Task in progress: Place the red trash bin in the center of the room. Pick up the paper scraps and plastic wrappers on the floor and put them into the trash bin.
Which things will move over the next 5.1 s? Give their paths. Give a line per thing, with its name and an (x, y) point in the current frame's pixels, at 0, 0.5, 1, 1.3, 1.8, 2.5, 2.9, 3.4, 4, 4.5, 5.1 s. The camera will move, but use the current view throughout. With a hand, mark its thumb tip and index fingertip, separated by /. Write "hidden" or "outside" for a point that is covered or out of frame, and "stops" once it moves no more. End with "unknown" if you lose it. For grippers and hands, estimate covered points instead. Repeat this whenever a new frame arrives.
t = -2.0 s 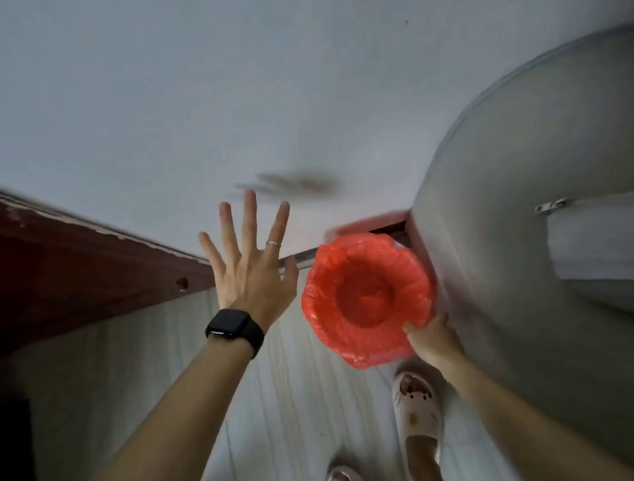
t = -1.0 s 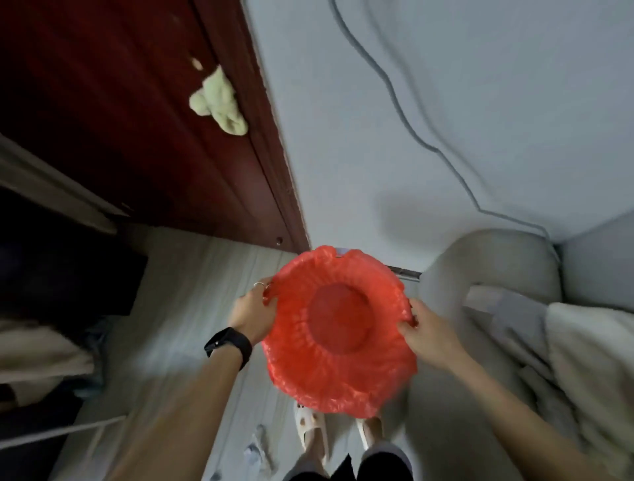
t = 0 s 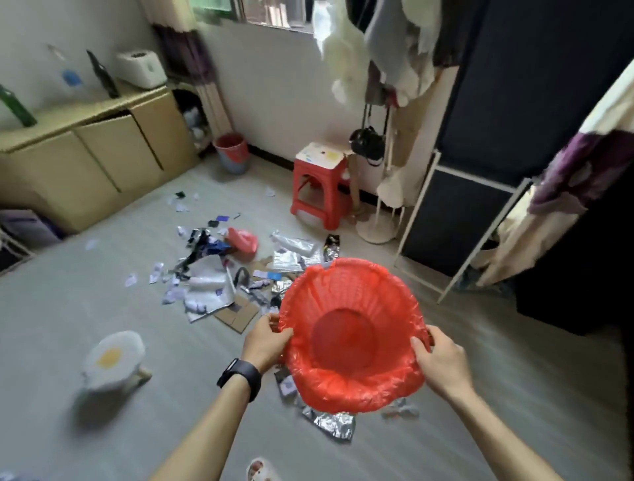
red-lined trash bin: (352, 335) (161, 305) (66, 260) (23, 218) (10, 191) (81, 214) (111, 229) stops
white sachet with orange print: hidden (123, 284) (123, 284) (123, 284) (123, 284) (123, 284) (123, 284) (123, 284) (127, 283) (133, 272) (150, 273)
white paper tag: hidden hidden hidden hidden (147, 282) (147, 282) (147, 282) (147, 282) (144, 284) (150, 283) (159, 286)
left hand: (292, 330)/(285, 321) (89, 328)/(86, 318) (21, 271)/(7, 273) outside outside (62, 224)/(56, 223) (89, 245)/(85, 244) (95, 263)/(94, 262) (126, 284)/(129, 279) (133, 271)/(134, 272) (148, 271)/(149, 272)
right hand: (413, 341)/(414, 338) (206, 286)/(208, 282) (138, 223)/(136, 223) (106, 189)/(108, 190) (66, 172)/(72, 172) (112, 235)/(120, 236) (127, 275)/(130, 270) (133, 284)/(137, 279) (144, 286)/(144, 281) (152, 277)/(153, 276) (163, 284)/(160, 281)

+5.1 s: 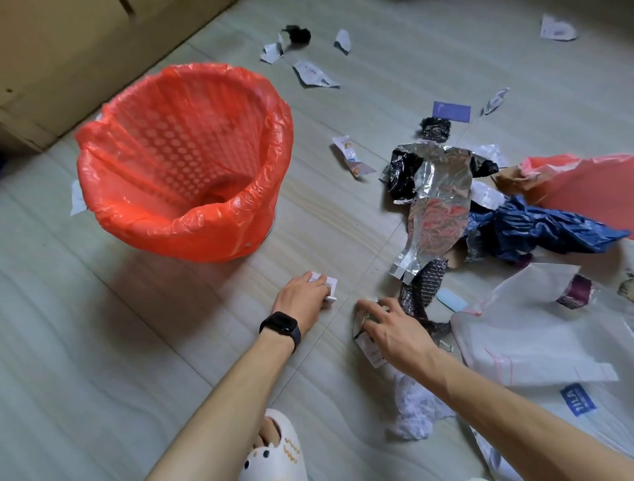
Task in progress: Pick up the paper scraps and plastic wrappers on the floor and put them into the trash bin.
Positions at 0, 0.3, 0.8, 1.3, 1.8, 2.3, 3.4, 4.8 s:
red-lined trash bin: (188, 164) (188, 164) (188, 164) (188, 164) (188, 164) (212, 184) (305, 273) (305, 273)
white sachet with orange print: (330, 299) (324, 328) (309, 351) (297, 332) (132, 167) hidden hidden hidden
white paper tag: (371, 349) (371, 347) (372, 354) (347, 331) (225, 142) hidden hidden hidden
square printed paper scrap: (325, 284) (327, 320) (312, 344) (305, 344) (162, 167) hidden hidden hidden
small green wrapper: (365, 319) (362, 325) (373, 336) (354, 310) (246, 109) hidden hidden hidden
flat white sachet: (77, 197) (77, 197) (77, 197) (77, 197) (77, 197) (77, 197) (77, 197) (170, 163)
narrow white and orange wrapper: (352, 157) (352, 157) (352, 157) (352, 157) (352, 157) (352, 157) (352, 157) (228, 151)
left hand: (324, 296)/(324, 293) (314, 342)/(321, 326) (301, 363)/(304, 346) (296, 332)/(292, 323) (134, 161)/(130, 145) (199, 266)/(198, 243) (146, 155)/(136, 130) (160, 170)/(166, 159)
right hand: (388, 347)/(377, 336) (376, 328)/(367, 323) (389, 348)/(378, 344) (370, 326)/(359, 320) (256, 139)/(241, 121) (271, 193)/(283, 160) (339, 133)/(348, 123) (239, 170)/(227, 160)

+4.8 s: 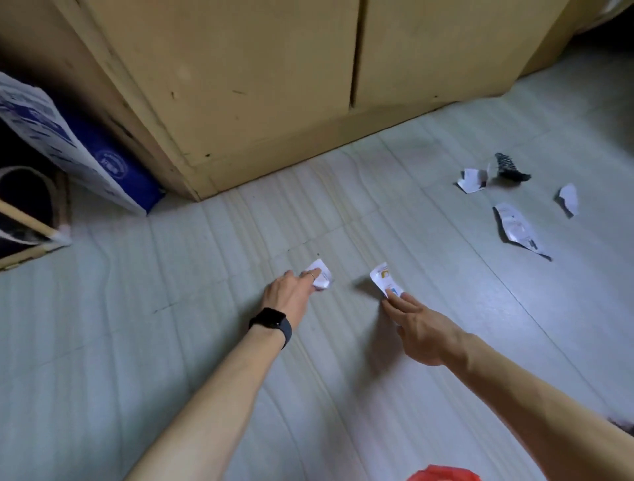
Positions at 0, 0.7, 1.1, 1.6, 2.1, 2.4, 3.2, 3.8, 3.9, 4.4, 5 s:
red-lined trash bin: (444, 474) (444, 474) (444, 474) (444, 474) (444, 474) (444, 474) outside outside stops
flat white sachet: (319, 274) (430, 256) (435, 254) (409, 333) (363, 458) hidden hidden hidden hidden hidden hidden
narrow white and orange wrapper: (385, 281) (504, 241) (480, 261) (495, 338) (632, 428) outside hidden hidden hidden hidden hidden
torn white wrapper: (518, 229) (517, 227) (480, 286) (483, 357) (599, 435) outside hidden hidden hidden hidden hidden
left hand: (307, 283)/(317, 267) (420, 311)/(417, 256) (420, 313)/(418, 250) (395, 345)/(384, 334) (341, 406)/(347, 390) outside outside outside outside outside outside
right hand: (397, 324)/(382, 296) (518, 238)/(515, 248) (521, 294)/(516, 290) (536, 391)/(520, 381) outside unknown

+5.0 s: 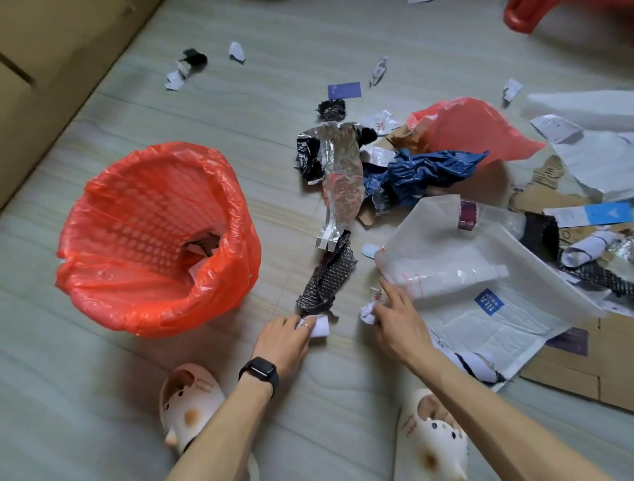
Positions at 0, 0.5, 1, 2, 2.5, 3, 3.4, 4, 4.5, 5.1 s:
rolled white paper: (316, 325) (296, 324) (109, 217) hidden hidden hidden hidden hidden hidden hidden
crumpled white paper: (369, 312) (350, 318) (205, 188) hidden hidden hidden hidden hidden hidden hidden
black mesh wrapper: (328, 279) (328, 279) (328, 279) (328, 279) (328, 279) (336, 272) (324, 307) (273, 269) (100, 259) (155, 260)
light blue paper strip: (371, 251) (371, 251) (371, 251) (371, 251) (371, 251) (368, 248) (353, 251) (318, 257) (111, 220) hidden
left hand: (298, 356)/(303, 333) (279, 349)/(278, 335) (100, 255)/(90, 236) (72, 304)/(63, 279) (306, 318)/(308, 283) (324, 300)/(331, 266) (301, 334)/(309, 325) (235, 280)/(244, 259) (11, 273)/(0, 247) (80, 274)/(62, 242)
right hand: (381, 325)/(376, 320) (361, 324)/(349, 321) (187, 208)/(181, 201) (171, 259)/(180, 204) (352, 315)/(359, 289) (379, 276)/(376, 262) (388, 289)/(379, 279) (325, 245)/(322, 245) (106, 202)/(91, 209) (147, 247)/(154, 203)

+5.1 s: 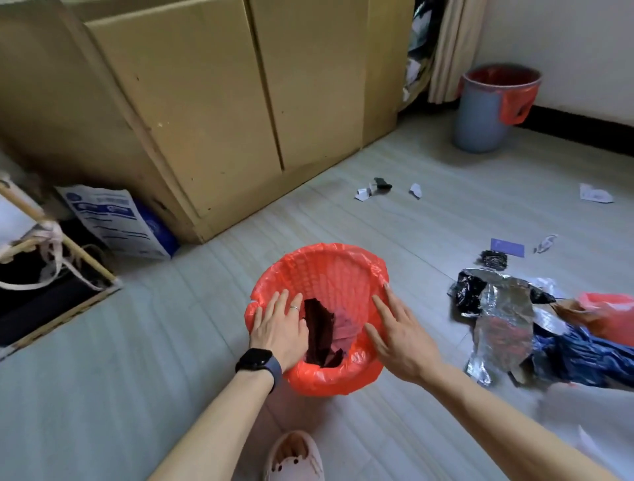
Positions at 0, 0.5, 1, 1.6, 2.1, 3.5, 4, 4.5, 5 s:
large silver foil wrapper: (502, 322) (502, 322) (501, 326) (497, 328) (499, 316) (303, 282) (301, 328) stops
dark blue plastic bag: (586, 357) (586, 357) (586, 357) (586, 357) (610, 355) (400, 239) (336, 292) (300, 278) (313, 292)
left hand: (303, 317)/(298, 288) (464, 346)/(481, 320) (476, 393)/(488, 359) (468, 343)/(464, 342) (477, 321)/(474, 315) (271, 275)/(273, 264) (306, 326)/(295, 263) (265, 290)/(262, 282) (307, 304)/(314, 264)
right hand: (367, 321)/(376, 289) (536, 470)/(546, 443) (491, 445)/(485, 410) (520, 392)/(521, 395) (601, 367)/(594, 364) (421, 258)/(417, 262) (343, 305)/(342, 308) (335, 310)/(335, 281) (314, 312)/(316, 285)

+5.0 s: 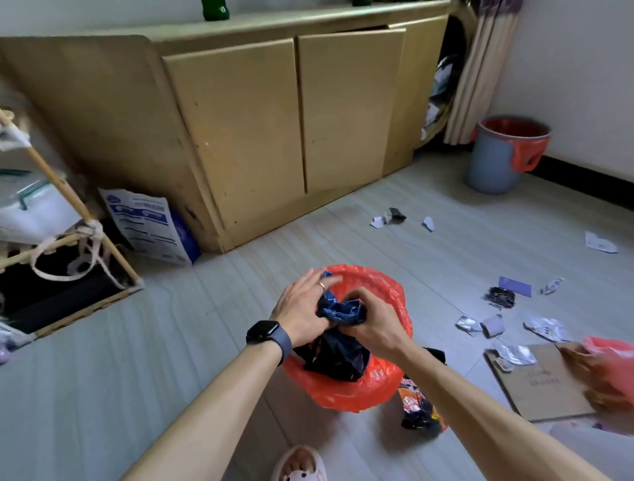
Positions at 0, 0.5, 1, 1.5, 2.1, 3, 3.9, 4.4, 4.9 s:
red-lined trash bin: (347, 340) (336, 339) (331, 337) (331, 339) (331, 346) (330, 344) (325, 339) stops
dark blue plastic bag: (340, 309) (349, 347) (340, 346) (345, 350) (356, 347) (359, 353) (333, 348) stops
black and orange snack bag: (421, 402) (421, 402) (421, 402) (421, 402) (421, 402) (421, 402) (421, 402) (421, 402) (419, 369)
small silver wrapper: (515, 354) (515, 354) (515, 354) (515, 354) (515, 354) (515, 354) (515, 354) (515, 354) (497, 363)
left hand: (334, 320)/(343, 284) (340, 350)/(349, 331) (346, 390)/(364, 352) (354, 385)/(366, 355) (362, 364)/(353, 328) (360, 347)/(358, 331) (573, 362)/(570, 340) (432, 423)/(478, 374) (428, 386)/(433, 365)
right hand: (340, 327)/(344, 303) (384, 334)/(397, 289) (391, 331)/(393, 285) (392, 332)/(391, 286) (381, 328)/(392, 284) (377, 313)/(388, 287) outside (538, 387)/(549, 367) (514, 376)/(501, 364)

